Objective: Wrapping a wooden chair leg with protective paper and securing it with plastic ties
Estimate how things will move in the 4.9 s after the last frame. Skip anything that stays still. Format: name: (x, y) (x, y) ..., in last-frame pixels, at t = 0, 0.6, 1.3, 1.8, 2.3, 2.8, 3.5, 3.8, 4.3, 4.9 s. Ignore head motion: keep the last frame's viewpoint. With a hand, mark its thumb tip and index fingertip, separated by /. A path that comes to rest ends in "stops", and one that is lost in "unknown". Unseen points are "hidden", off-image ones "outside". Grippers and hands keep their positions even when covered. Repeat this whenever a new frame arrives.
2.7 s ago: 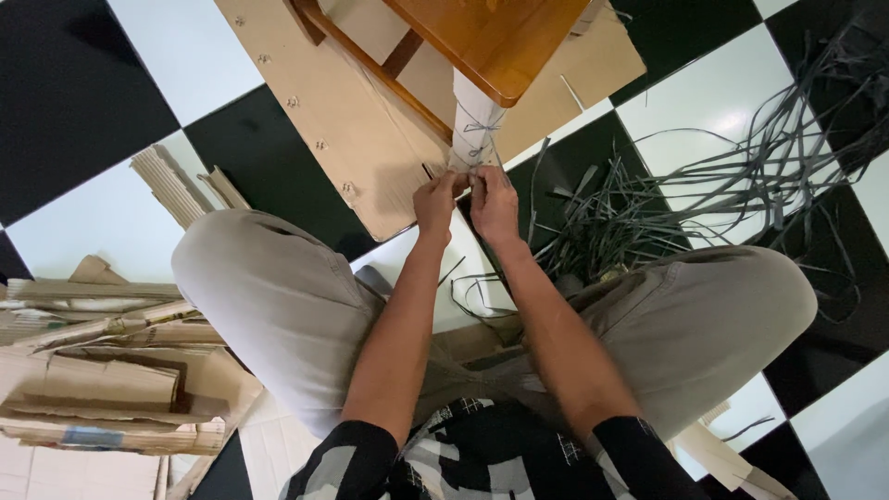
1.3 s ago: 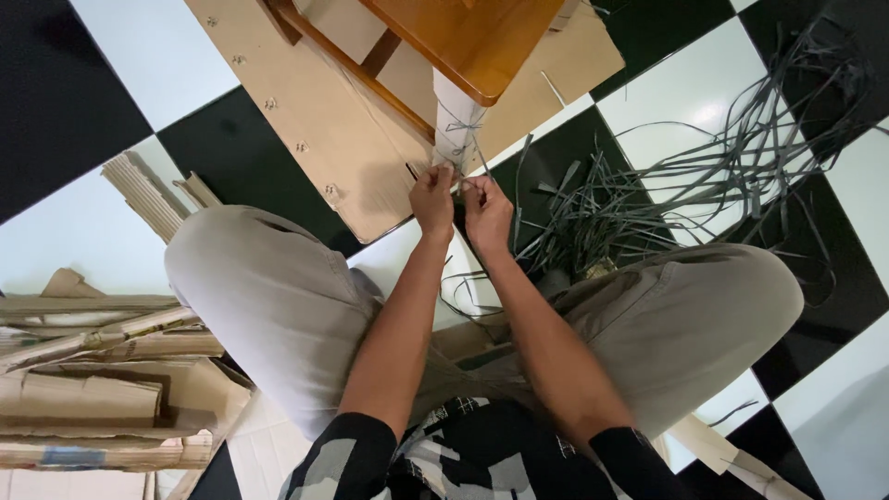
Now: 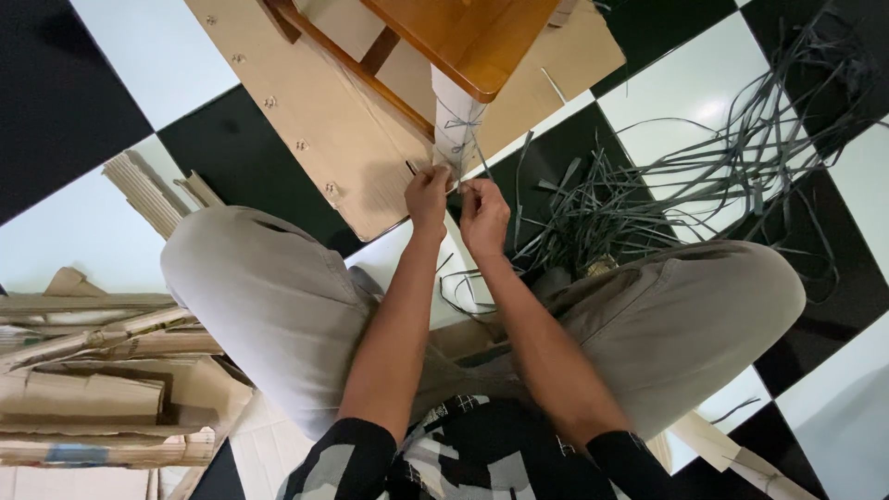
pile of dark plastic strips: (667, 181) (667, 181) (667, 181) (667, 181) (667, 181) (694, 184) (719, 200) (726, 203) (695, 191) (695, 191)
short dark plastic tie: (457, 182) (459, 184) (464, 182) (465, 222) (481, 235) (519, 241) (562, 255) (558, 252) (561, 246) (561, 246)
left hand: (443, 168)/(447, 172) (456, 173)/(457, 175) (461, 168)/(462, 174) (461, 203)/(458, 204) (484, 210)/(481, 211) (517, 237)/(506, 229) (531, 275)/(535, 260) (523, 259)/(525, 249) (516, 247)/(519, 243) (513, 249)/(516, 245)
right hand: (467, 189)/(463, 189) (467, 190)/(464, 188) (468, 196)/(467, 196) (481, 228)/(484, 224) (503, 246)/(513, 236) (570, 226)/(612, 227) (616, 247)/(633, 231) (615, 233)/(647, 210) (620, 239)/(624, 240) (628, 230)/(628, 236)

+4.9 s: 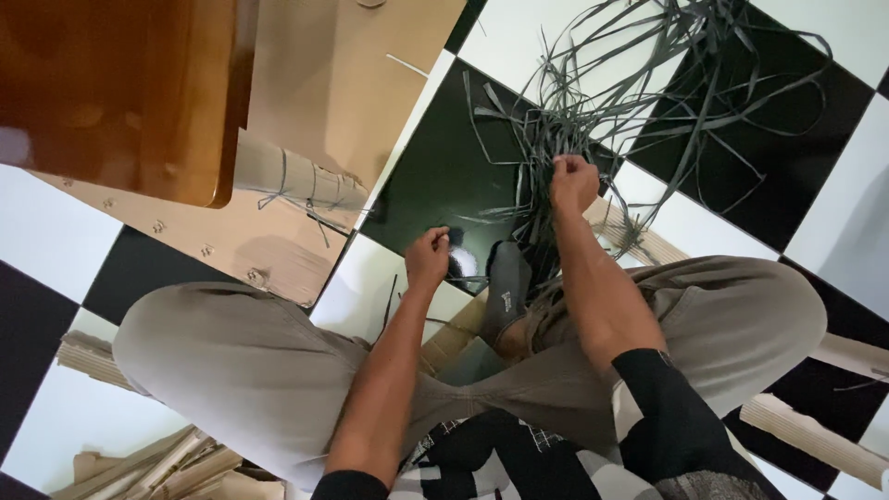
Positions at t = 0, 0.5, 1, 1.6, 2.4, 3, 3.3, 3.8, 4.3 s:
thin dark plastic tie: (554, 157) (436, 137) (404, 173) (379, 204) (325, 226) (350, 201) (336, 181) (342, 175) (334, 193)
left hand: (445, 240)/(449, 233) (424, 210)/(427, 202) (384, 201)/(387, 202) (351, 215)/(352, 219) (327, 231)/(327, 232) (298, 209)/(284, 202) (304, 197)/(304, 177) (300, 186)/(299, 172) (301, 216)/(300, 214)
right hand: (557, 159)/(560, 163) (446, 162)/(449, 164) (434, 208)/(433, 205) (428, 177)/(427, 172) (356, 241)/(344, 210) (400, 176)/(404, 186) (358, 151)/(362, 158) (359, 157)/(354, 136) (355, 172)/(368, 180)

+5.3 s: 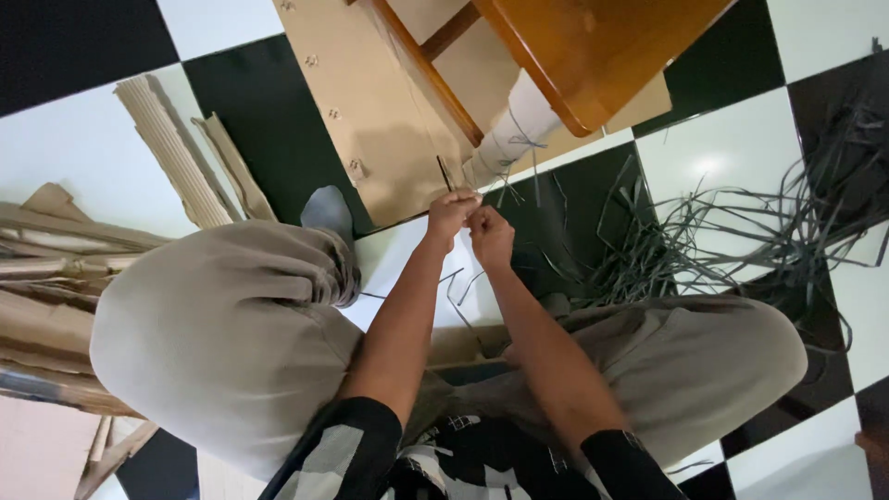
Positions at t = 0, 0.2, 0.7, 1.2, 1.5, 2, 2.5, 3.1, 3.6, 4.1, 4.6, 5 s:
left hand: (481, 198)/(477, 197) (485, 205)/(478, 201) (480, 208)/(477, 201) (471, 207)/(473, 195) (470, 196)/(474, 187) (466, 188)/(464, 189) (474, 192)/(471, 189) (472, 203)/(471, 198) (460, 184)/(460, 183) (473, 201)/(470, 194) (486, 208)/(485, 201) (484, 213)/(486, 203)
right hand: (476, 217)/(472, 226) (471, 218)/(472, 228) (478, 197)/(482, 193) (483, 198)/(480, 191) (480, 202)/(476, 197) (481, 200)/(477, 201) (481, 199)/(484, 198) (482, 201)/(477, 201) (506, 188)/(505, 189) (509, 197)/(509, 200) (487, 210)/(484, 213) (496, 189)/(494, 194)

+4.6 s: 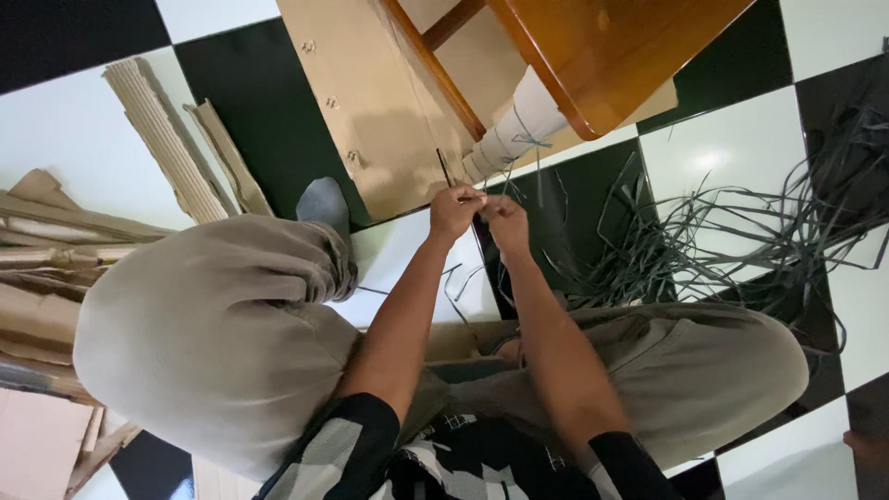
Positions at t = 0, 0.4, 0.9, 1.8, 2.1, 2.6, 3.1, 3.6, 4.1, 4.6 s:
left hand: (485, 202)/(484, 194) (483, 208)/(486, 197) (471, 199)/(480, 195) (479, 184)/(475, 185) (478, 182)/(476, 185) (474, 184)/(478, 189) (478, 187)/(474, 183) (476, 190)/(477, 185) (473, 178)/(469, 172) (489, 190)/(484, 190)
right hand: (487, 204)/(483, 207) (497, 183)/(495, 187) (491, 189)/(485, 187) (488, 188)/(485, 190) (492, 186)/(492, 188) (487, 188)/(484, 183) (485, 189)/(482, 188) (486, 189)/(485, 192) (493, 196)/(495, 195) (487, 203)/(487, 206)

